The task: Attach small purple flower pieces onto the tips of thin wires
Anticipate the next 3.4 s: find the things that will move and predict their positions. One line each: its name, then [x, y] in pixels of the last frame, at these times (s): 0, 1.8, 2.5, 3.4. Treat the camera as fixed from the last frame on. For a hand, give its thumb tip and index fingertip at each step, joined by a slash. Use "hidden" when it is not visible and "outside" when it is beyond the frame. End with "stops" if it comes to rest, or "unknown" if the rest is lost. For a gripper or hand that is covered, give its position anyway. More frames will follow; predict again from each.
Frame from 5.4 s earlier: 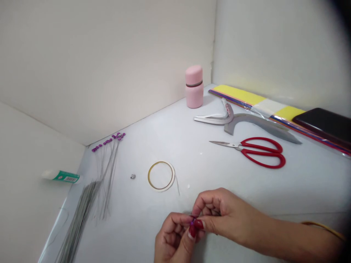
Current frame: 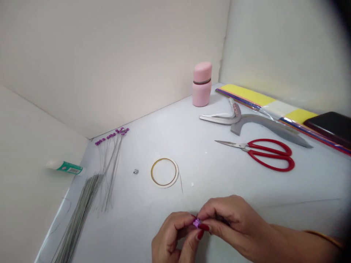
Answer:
left hand: [198, 230]/[196, 223] [199, 230]/[193, 219] [194, 230]/[199, 234] [199, 220]/[196, 226]

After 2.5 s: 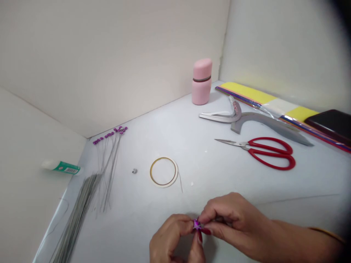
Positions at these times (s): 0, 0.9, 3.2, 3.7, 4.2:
thin wire with purple flower tip: [197, 225] [196, 220] [198, 218] [195, 214] [196, 215]
left hand: [194, 230]/[199, 234] [200, 220]/[196, 227] [198, 223]/[203, 226] [196, 215]/[196, 220] [193, 212]/[201, 224]
right hand: [204, 227]/[202, 232] [203, 222]/[199, 225] [202, 220]/[201, 224] [199, 214]/[194, 216] [198, 213]/[196, 221]

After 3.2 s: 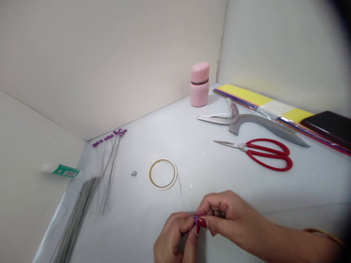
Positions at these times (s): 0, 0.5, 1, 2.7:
left hand: [197, 225]/[202, 228] [194, 217]/[195, 222] [192, 215]/[200, 227] [192, 222]/[194, 218]
right hand: [201, 222]/[200, 227] [198, 216]/[193, 218] [197, 215]/[195, 223] [204, 217]/[193, 223]

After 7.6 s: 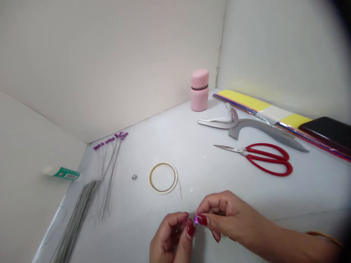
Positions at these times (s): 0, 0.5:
thin wire with purple flower tip: [197, 221] [199, 228]
right hand: [196, 220]/[198, 227] [201, 222]/[207, 234]

